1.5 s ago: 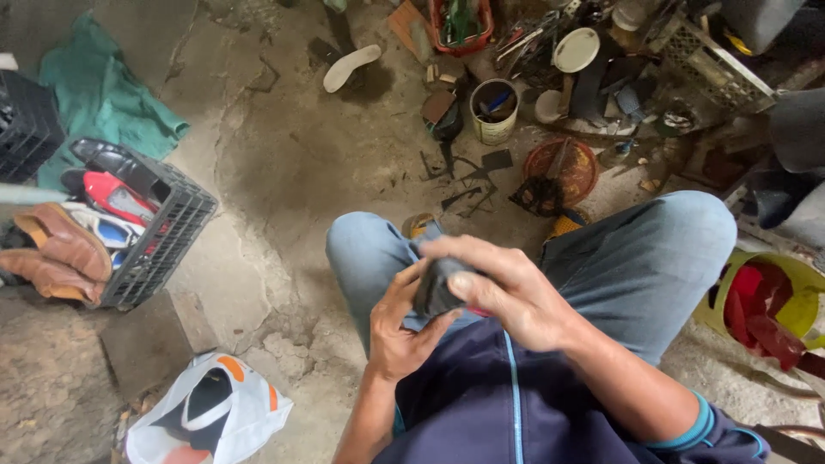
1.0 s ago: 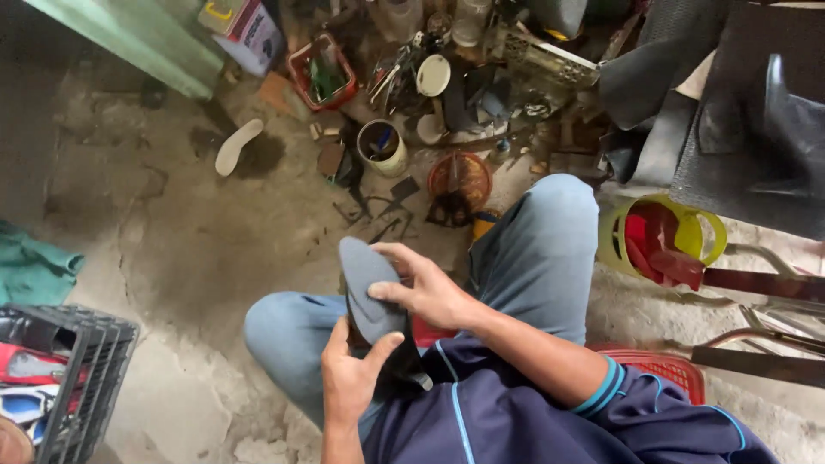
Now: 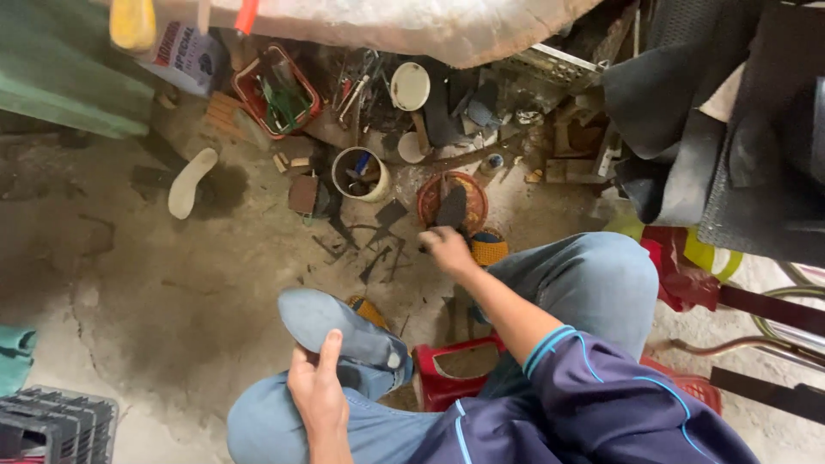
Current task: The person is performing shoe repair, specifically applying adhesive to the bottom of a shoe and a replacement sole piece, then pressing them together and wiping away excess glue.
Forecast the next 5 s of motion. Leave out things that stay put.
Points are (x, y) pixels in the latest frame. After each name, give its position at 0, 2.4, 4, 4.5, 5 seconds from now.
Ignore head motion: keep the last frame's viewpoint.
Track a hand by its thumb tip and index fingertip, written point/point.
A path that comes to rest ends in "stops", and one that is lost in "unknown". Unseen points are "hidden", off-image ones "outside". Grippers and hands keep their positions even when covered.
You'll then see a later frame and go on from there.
black heeled ankle boot: (343, 338) (463, 205) stops
crumpled clear plastic bag: hidden (648, 458) (657, 418) stops
black rubber sheet: (767, 142) hidden (795, 126) (778, 116) (778, 116)
right hand: (422, 233)/(431, 227) (633, 460)/(630, 458) (698, 89)/(707, 76) unknown

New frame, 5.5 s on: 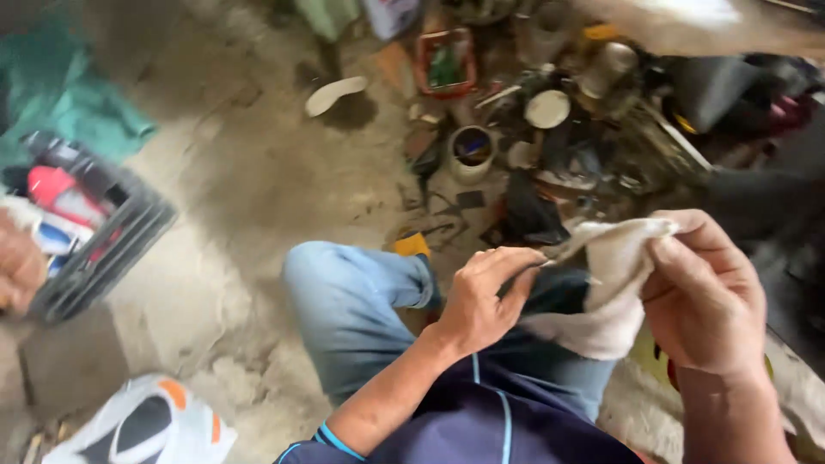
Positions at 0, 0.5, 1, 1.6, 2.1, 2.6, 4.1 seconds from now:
white towel: (606, 286) (608, 261) (705, 198) (571, 299) (651, 262) stops
green-handled scissors: hidden hidden hidden hidden (414, 169) (414, 169) (340, 116)
brown sandpaper square: (419, 142) (419, 142) (419, 142) (419, 142) (419, 142) (420, 147) (497, 110)
left hand: (538, 275)/(546, 257) (490, 255)/(499, 243) (515, 285)/(533, 270) (312, 285)/(305, 275) (315, 250)/(313, 236) (370, 173)/(373, 186) (334, 110)/(336, 111)
right hand: (664, 244)/(656, 227) (705, 211)/(677, 199) unknown

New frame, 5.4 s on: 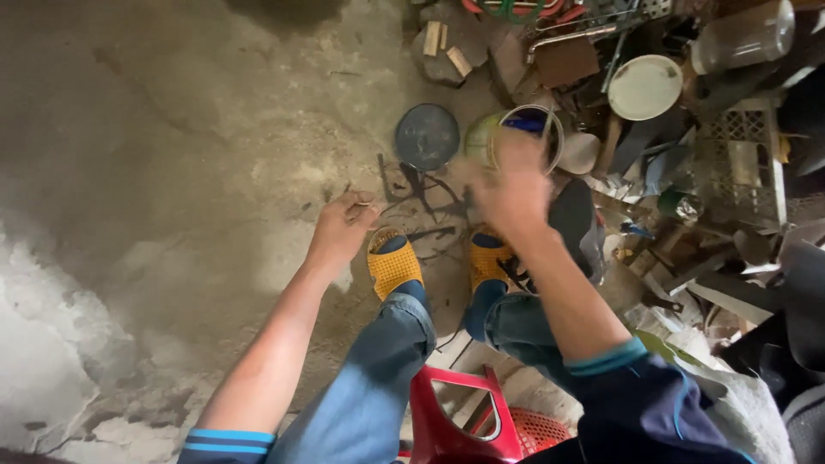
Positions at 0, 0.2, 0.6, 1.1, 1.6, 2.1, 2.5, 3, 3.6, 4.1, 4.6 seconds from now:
black glue jar: (427, 138) (427, 138) (407, 221) outside outside outside outside outside outside (493, 451) (470, 433)
black round jar lid: (427, 134) (427, 134) (467, 229) outside outside outside outside outside outside outside outside
small glue brush: hidden hidden hidden hidden hidden hidden hidden hidden outside (499, 453) (477, 426)
green-handled scissors: (547, 135) (528, 167) stops
left hand: (375, 206)/(369, 197) (367, 206)/(365, 195) (339, 201)/(363, 185) outside outside outside outside outside outside (446, 454)/(492, 409) (436, 443)/(474, 390)
right hand: (469, 169)/(496, 129) (403, 177)/(413, 104) (402, 292)/(467, 159) outside outside outside outside outside outside outside outside

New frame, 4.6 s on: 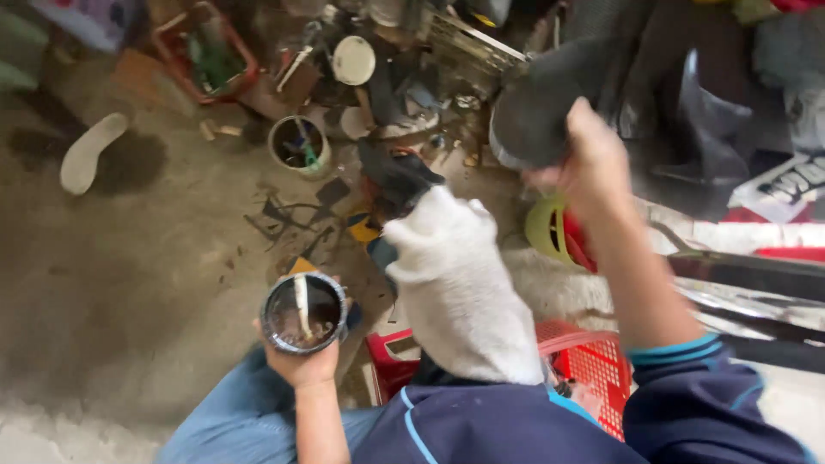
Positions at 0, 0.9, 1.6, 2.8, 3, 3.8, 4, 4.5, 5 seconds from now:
black glue jar: (304, 313) (335, 291) (339, 310) (317, 249) (330, 250) (330, 243) stops
black round jar lid: (531, 126) hidden hidden (465, 226) stops
small glue brush: (302, 304) (324, 278) (328, 320) (307, 256) (318, 257) (334, 248) (339, 251) (322, 244) (345, 259)
left hand: (256, 322)/(287, 284) (272, 295)/(296, 257) (345, 316)/(330, 320) (293, 262)/(296, 263) (313, 263)/(314, 263) (338, 259)/(337, 254) (339, 267)/(343, 263) (315, 258)/(318, 269) (344, 272)/(346, 268)
right hand: (567, 108)/(545, 109) (342, 363)/(355, 232) (349, 340)/(350, 266) (337, 272)/(329, 224) (359, 263)/(343, 229) (319, 203)/(301, 164) (319, 195)/(303, 156) (314, 192)/(294, 151) (317, 199)/(294, 160)

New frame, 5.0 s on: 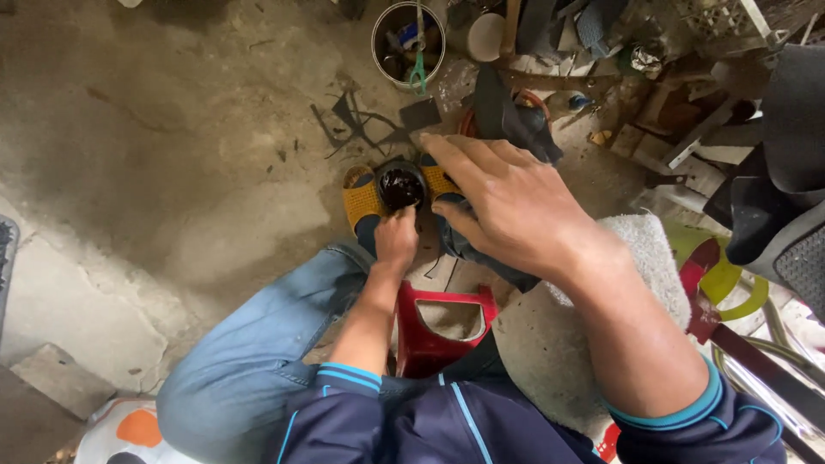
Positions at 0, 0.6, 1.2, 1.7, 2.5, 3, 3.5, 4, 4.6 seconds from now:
left hand: (403, 221)/(406, 216) (384, 212)/(385, 205) (453, 234)/(423, 200) (477, 319)/(425, 290) (620, 424)/(642, 410) (623, 412)/(636, 384) (604, 409)/(617, 386) (604, 412)/(617, 388) (600, 408)/(611, 375)
right hand: (440, 207)/(428, 136) (454, 189)/(452, 115) (363, 207)/(352, 211) (298, 351)/(277, 288) (706, 347)/(709, 326) (760, 258)/outside outside outside outside

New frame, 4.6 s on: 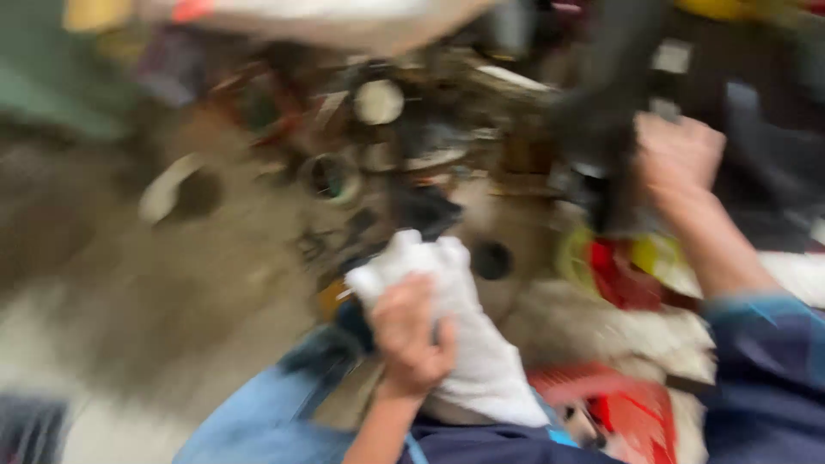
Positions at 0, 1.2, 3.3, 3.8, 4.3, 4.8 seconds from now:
small glue brush: hidden (352, 284) (352, 284) (352, 284) (365, 277) (369, 284)
left hand: (447, 317)/(432, 284) (413, 382)/(397, 358) (407, 348)/(400, 333) (328, 280)/(311, 279) (367, 282)/(371, 294) (369, 298)/(375, 302)
right hand: (651, 145)/(646, 140) (462, 296)/(448, 260) (481, 285)/(477, 258) (478, 275)/(482, 240) (483, 266)/(489, 235) (484, 266)/(488, 235)

